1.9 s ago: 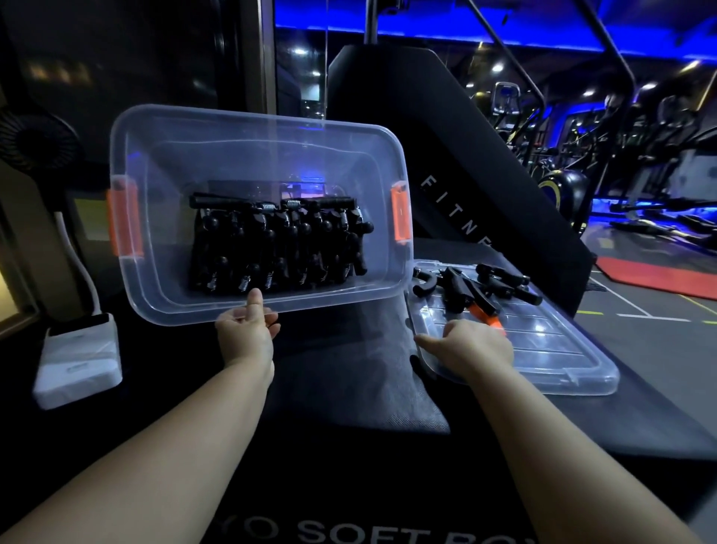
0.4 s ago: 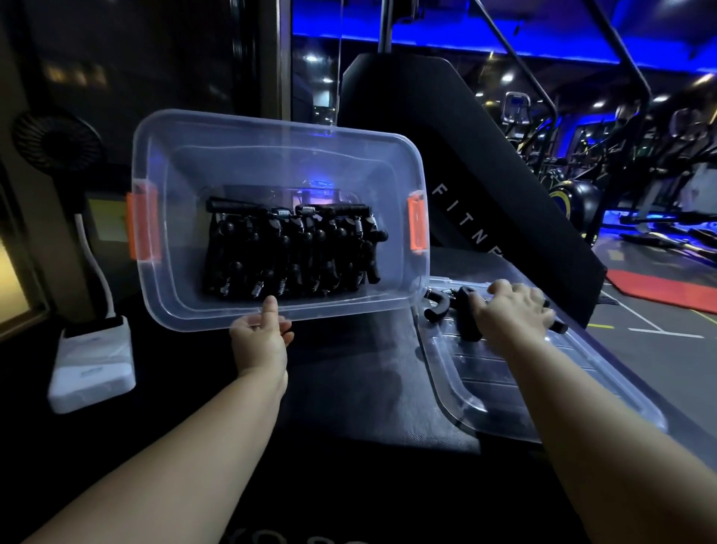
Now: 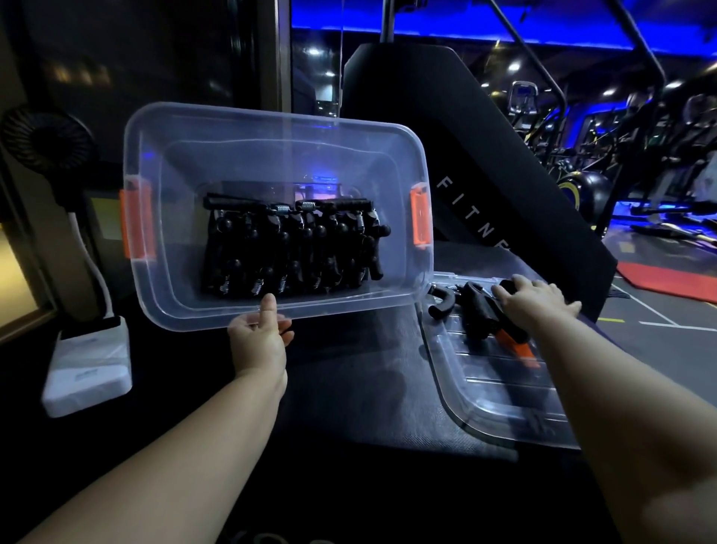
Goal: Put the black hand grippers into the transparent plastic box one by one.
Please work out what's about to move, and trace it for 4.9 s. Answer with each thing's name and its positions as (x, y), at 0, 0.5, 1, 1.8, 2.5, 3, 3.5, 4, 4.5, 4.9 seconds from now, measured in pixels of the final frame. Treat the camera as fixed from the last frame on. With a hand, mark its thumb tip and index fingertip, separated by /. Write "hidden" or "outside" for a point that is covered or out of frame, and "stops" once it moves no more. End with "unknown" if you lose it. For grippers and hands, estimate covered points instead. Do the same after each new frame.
black hand gripper: (521, 298) (515, 296) (518, 296) (501, 306) (491, 308) (477, 321) (477, 326) (467, 332) (449, 312) (371, 231)
right hand: (495, 286)/(512, 283) (501, 295)/(500, 287) (500, 281)/(498, 281) (484, 317)/(499, 303) (475, 305)/(493, 280) (461, 351)/(481, 267) (455, 359)/(481, 274) (448, 339)/(472, 292) (433, 284)/(452, 269) (369, 209)/(387, 196)

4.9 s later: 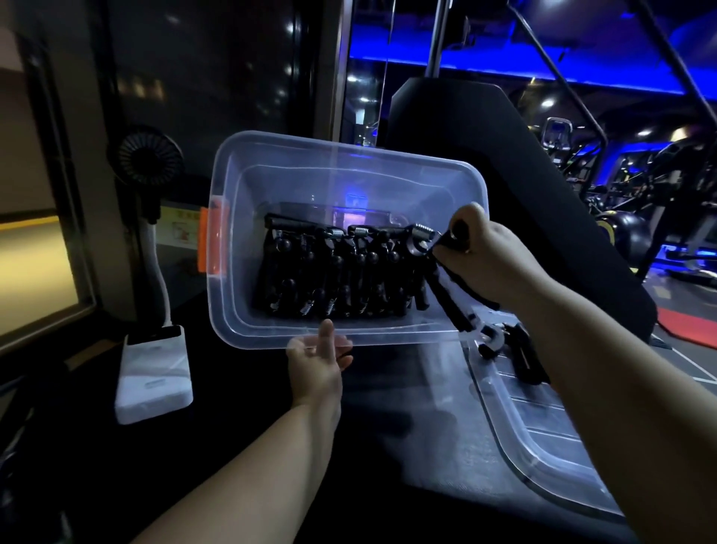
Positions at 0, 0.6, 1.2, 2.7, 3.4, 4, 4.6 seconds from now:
black hand gripper: (448, 269) (391, 222) (379, 229) (387, 225) stops
black hand gripper: hidden hidden hidden hidden (535, 352) (531, 364) (536, 388)
right hand: (439, 245)/(458, 234) (384, 215)/(382, 203) (371, 226)/(377, 220) (459, 286)/(463, 272) (520, 338)/(531, 335) (507, 351)/(528, 340) (517, 358)/(538, 368)

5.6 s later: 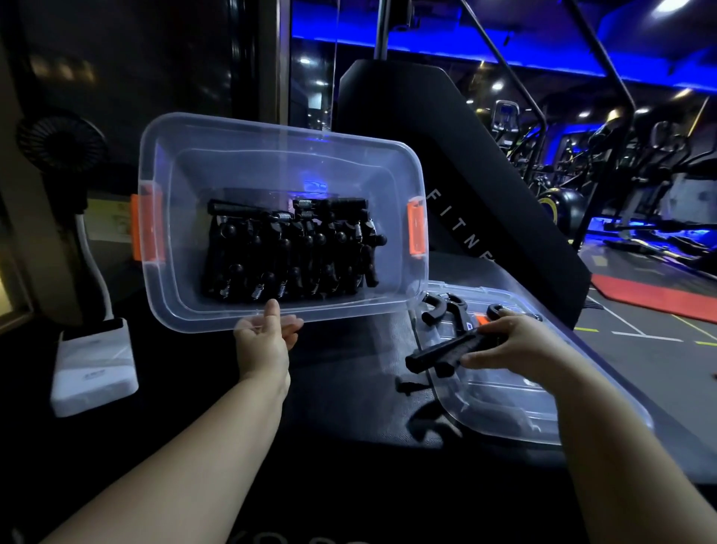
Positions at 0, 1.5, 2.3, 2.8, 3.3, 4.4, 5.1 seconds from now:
black hand gripper: (454, 349) (349, 226) (248, 196) (246, 204) stops
black hand gripper: (448, 313) (448, 313) hidden hidden hidden (441, 312) (453, 330)
right hand: (458, 366)/(476, 350) (354, 238)/(345, 215) (259, 194)/(246, 181) (250, 196)/(255, 195) (252, 192)/(265, 178) (434, 302)/(434, 289) (425, 327)/(436, 332)

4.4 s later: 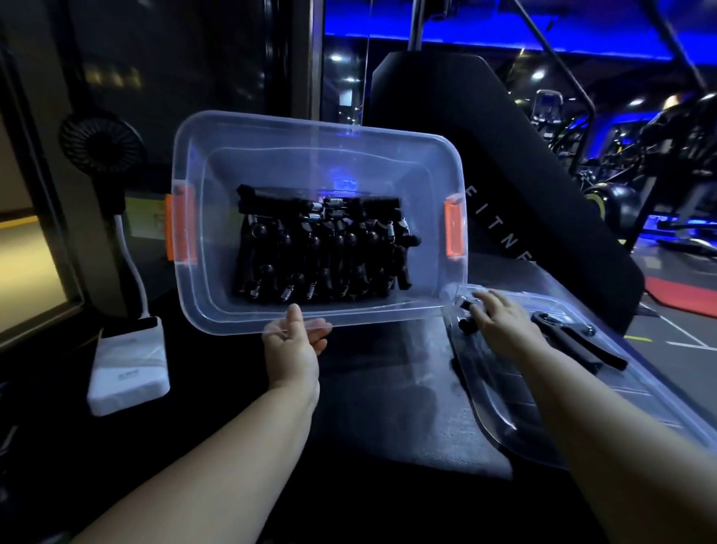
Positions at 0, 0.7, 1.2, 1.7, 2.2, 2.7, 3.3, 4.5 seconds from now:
black hand gripper: (482, 321) (495, 342) (498, 353) (490, 365) (502, 357) (448, 317) (368, 208) (351, 195)
right hand: (473, 308)/(473, 294) (462, 336)/(475, 342) (458, 361)/(471, 325) (445, 357)/(480, 344) (467, 346)/(482, 350) (412, 297)/(407, 285) (370, 209)/(352, 183) (338, 195)/(345, 185)

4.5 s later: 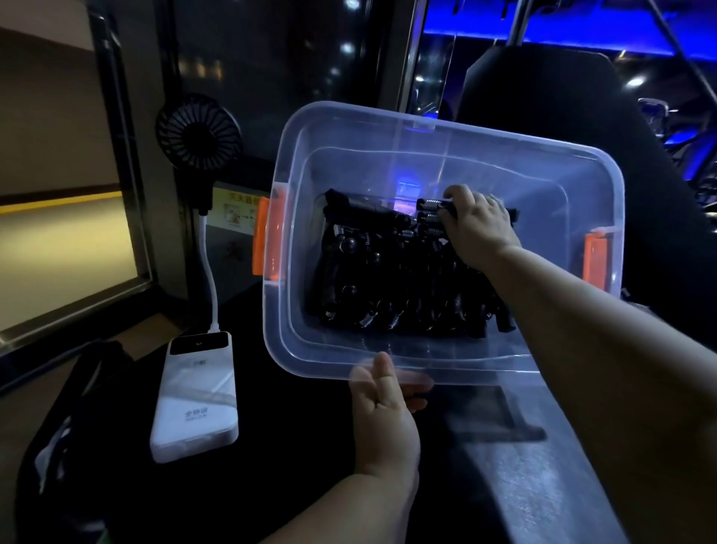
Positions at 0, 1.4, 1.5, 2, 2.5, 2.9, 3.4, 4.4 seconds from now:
black hand gripper: (463, 214) (483, 214) stops
black hand gripper: outside outside outside outside outside (681, 452) (656, 449) (701, 505)
right hand: (442, 212)/(450, 200) (581, 305)/(583, 286) (611, 328)/(614, 312) (675, 412)/(703, 421) (675, 415)/(689, 425) (647, 437)/(637, 426) (617, 415)/(633, 425) (672, 466)/outside

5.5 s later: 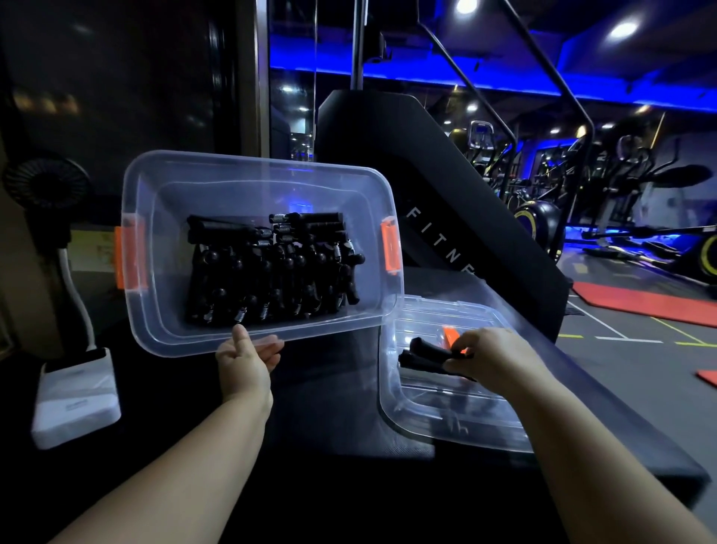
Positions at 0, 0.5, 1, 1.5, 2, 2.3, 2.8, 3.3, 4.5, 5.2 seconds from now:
transparent plastic box with orange latches: (263, 252) (265, 249) (268, 246) (266, 244) (268, 243) (267, 243) (273, 243) (268, 245) (281, 243) (294, 234)
black hand gripper: (435, 357) (428, 349) (335, 267) (232, 218) (218, 217) (220, 220) (222, 219) (235, 221) stops
left hand: (233, 325)/(254, 331) (234, 324)/(255, 330) (235, 322)/(255, 329) (235, 322)/(254, 327) (236, 326)/(249, 333) (234, 323)/(249, 332) (237, 324)/(250, 332) (232, 324)/(245, 331) (138, 282)/(140, 294) (168, 232)/(156, 246)
right hand: (442, 359)/(451, 354) (437, 351)/(429, 340) (347, 278)/(330, 254) (251, 216)/(230, 200) (236, 215)/(223, 209) (242, 223)/(228, 219) (238, 210)/(248, 208) (360, 249)/(382, 228) (396, 272)/(399, 268) (409, 243)/(410, 259)

